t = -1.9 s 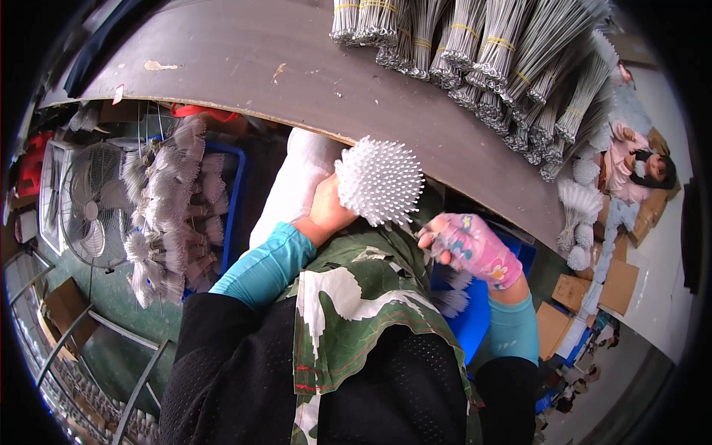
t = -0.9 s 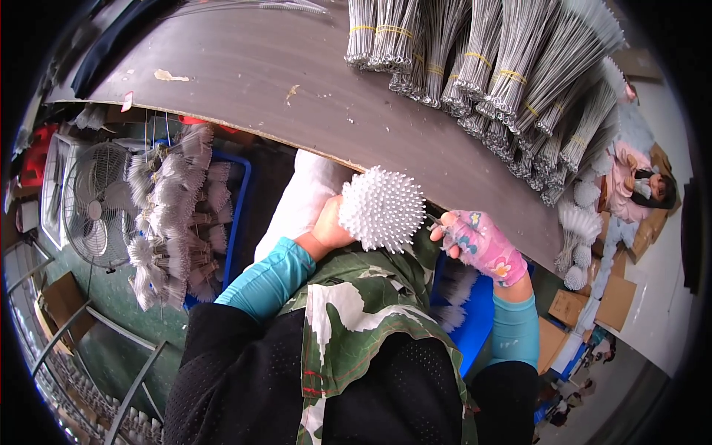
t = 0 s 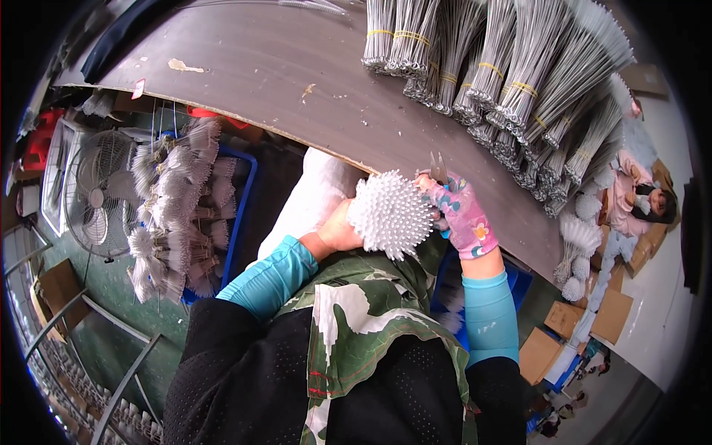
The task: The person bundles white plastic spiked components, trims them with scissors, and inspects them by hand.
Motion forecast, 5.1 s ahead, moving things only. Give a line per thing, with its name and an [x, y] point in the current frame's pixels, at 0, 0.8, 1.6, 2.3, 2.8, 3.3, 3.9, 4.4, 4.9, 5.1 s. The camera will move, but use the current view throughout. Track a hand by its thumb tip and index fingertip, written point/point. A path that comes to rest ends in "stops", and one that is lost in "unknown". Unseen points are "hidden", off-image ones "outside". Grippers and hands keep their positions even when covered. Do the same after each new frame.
bundle of white-tipped wire brushes: [390, 215] [387, 212] [387, 211] [397, 218] [407, 205] [411, 181] [424, 200] [415, 189] stops
small metal thread scissors: [438, 171] [444, 172] [440, 165] [452, 166] [466, 204] [499, 209] [494, 227] [503, 197] [501, 201] [501, 208]
left hand: [383, 228]/[389, 209] [382, 220]/[391, 198] [372, 248]/[388, 200] [381, 255]/[402, 201] [395, 252]/[409, 208] [407, 231]/[409, 174] [427, 251]/[426, 195] [409, 232]/[411, 180] [406, 231]/[415, 190] [406, 230]/[413, 190]
right hand: [420, 181]/[418, 180] [432, 175]/[418, 182] [423, 171]/[414, 170] [437, 177]/[422, 163] [440, 228]/[442, 188] [470, 207]/[479, 189] [465, 218]/[481, 217] [465, 198]/[479, 182] [464, 203]/[478, 181] [466, 215]/[478, 198]

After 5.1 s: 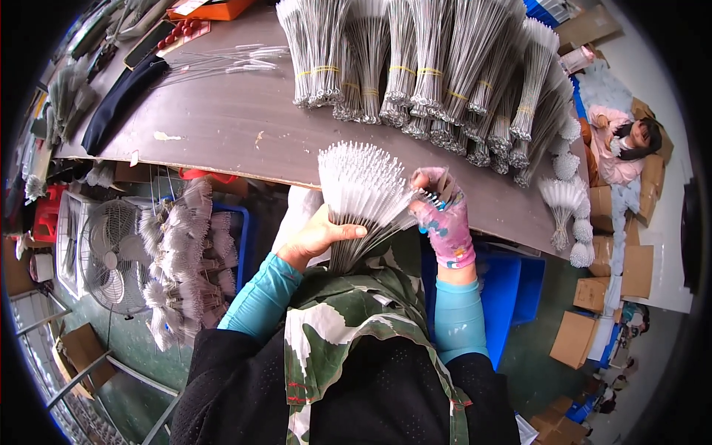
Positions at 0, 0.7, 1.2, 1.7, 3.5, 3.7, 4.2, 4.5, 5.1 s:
bundle of white-tipped wire brushes: [362, 199] [365, 201] [365, 201] [342, 202] [349, 208] [342, 208] [341, 209] [343, 209] [352, 205]
small metal thread scissors: [442, 186] [432, 196] [441, 193] [463, 199] [402, 162] [406, 173] [402, 162] [415, 178] [376, 138]
left hand: [366, 233]/[369, 199] [375, 235]/[376, 203] [374, 234]/[375, 204] [352, 223]/[344, 190] [354, 235]/[356, 189] [345, 230]/[354, 189] [334, 233]/[348, 202] [341, 229]/[350, 198] [358, 230]/[355, 193]
right hand: [410, 202]/[417, 183] [407, 206]/[413, 183] [410, 206]/[414, 177] [438, 198]/[445, 188] [385, 180]/[378, 164] [389, 189]/[380, 174] [397, 178]/[386, 168] [410, 185]/[397, 182] [365, 129]/[356, 148]

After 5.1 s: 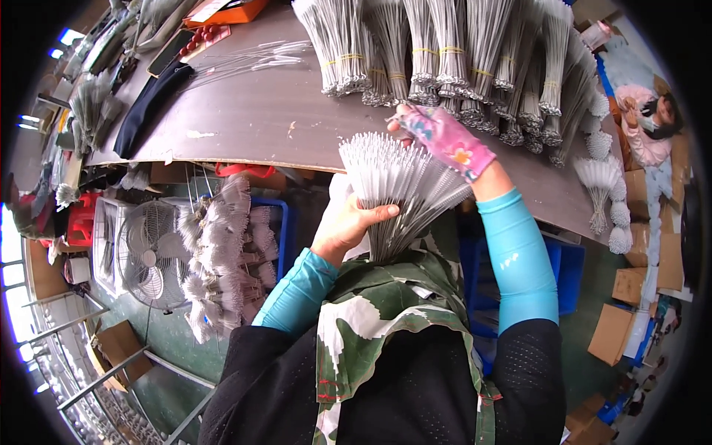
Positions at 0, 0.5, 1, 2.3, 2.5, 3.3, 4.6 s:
bundle of white-tipped wire brushes: [389, 189] [388, 193] [382, 189] [378, 191] [368, 194] [387, 193] [388, 192]
small metal thread scissors: [407, 120] [417, 131] [419, 137] [420, 147] [458, 158] [417, 134] [410, 134]
left hand: [397, 214]/[392, 178] [385, 206]/[381, 178] [384, 206]/[384, 180] [382, 203]/[379, 181] [379, 207]/[381, 191] [382, 212]/[385, 181] [381, 206]/[385, 181]
right hand: [395, 112]/[389, 132] [403, 157]/[393, 137] [408, 161]/[407, 146] [411, 169]/[400, 151] [436, 172]/[431, 158] [403, 154]/[392, 139] [397, 148]/[389, 129]

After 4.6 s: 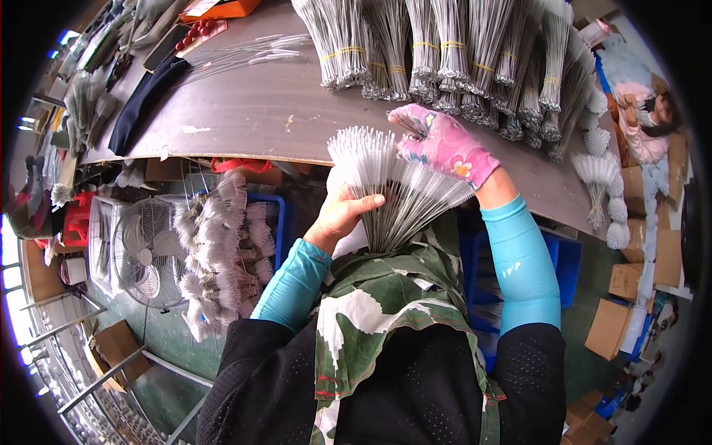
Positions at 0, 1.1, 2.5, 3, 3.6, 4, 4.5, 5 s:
bundle of white-tipped wire brushes: [387, 186] [384, 192] [396, 189] [389, 189] [385, 190] [385, 190] [382, 195] [315, 216]
small metal thread scissors: [411, 128] [447, 149] [404, 126] [404, 121] [396, 131] [385, 130] [394, 137] [397, 127]
left hand: [380, 200]/[384, 175] [382, 201]/[382, 174] [384, 194]/[385, 179] [370, 187]/[382, 182] [365, 190]/[367, 186] [365, 194]/[365, 180] [352, 199]/[357, 184] [358, 210]/[395, 202]
right hand: [397, 142]/[389, 123] [428, 164]/[425, 160] [387, 149]/[378, 127] [395, 142]/[384, 125] [383, 146]/[384, 139] [370, 149]/[364, 128] [375, 164]/[373, 145] [331, 168]/[303, 126]

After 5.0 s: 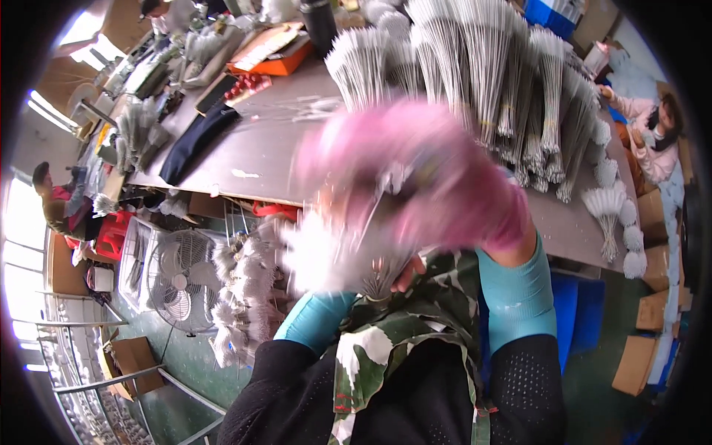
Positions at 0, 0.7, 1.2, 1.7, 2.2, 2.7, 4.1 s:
bundle of white-tipped wire brushes: [345, 250] [241, 203] [225, 218] [223, 218] [273, 193] [301, 180] [523, 253]
small metal thread scissors: [395, 184] [329, 175] [320, 193] [314, 202] [339, 190] [354, 191] hidden
left hand: [380, 252]/[413, 247] [284, 241]/[265, 223] [283, 258]/[269, 240] [265, 251]/[254, 239] [296, 241]/[299, 224] [327, 230]/[325, 209] [446, 298]/[476, 252]
right hand: [355, 210]/[338, 183] [296, 193]/[290, 189] [287, 206]/[277, 199] [277, 222]/[269, 204] [304, 205]/[311, 188] [314, 211]/[324, 175] [509, 268]/[512, 252]

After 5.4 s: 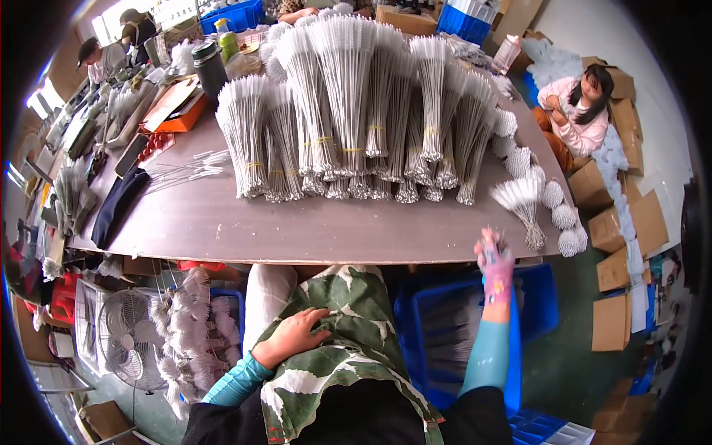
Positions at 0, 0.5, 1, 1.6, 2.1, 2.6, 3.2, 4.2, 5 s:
small metal thread scissors: [493, 241] hidden hidden [342, 281] [329, 285] [320, 300] [330, 233] [292, 250] [280, 237]
bundle of white-tipped wire brushes: [432, 96] [429, 78] [278, 200] [265, 273] [271, 269] [261, 275] [271, 276] [229, 274] [198, 278]
left hand: [329, 334]/[327, 312] [310, 330]/[308, 312] [296, 301]/[305, 257] [315, 297]/[309, 280] [325, 295]/[316, 274] [320, 294]/[313, 277] [311, 288]/[311, 267] [304, 308]/[306, 284] [284, 319]/[295, 276]
right hand: [486, 231]/[482, 237] [437, 109]/[436, 107] [345, 295]/[345, 272] [326, 298]/[326, 270] [304, 299]/[314, 263] [305, 311]/[315, 268] [315, 241]/[311, 237] [283, 254]/[277, 249] [271, 253]/[267, 250]

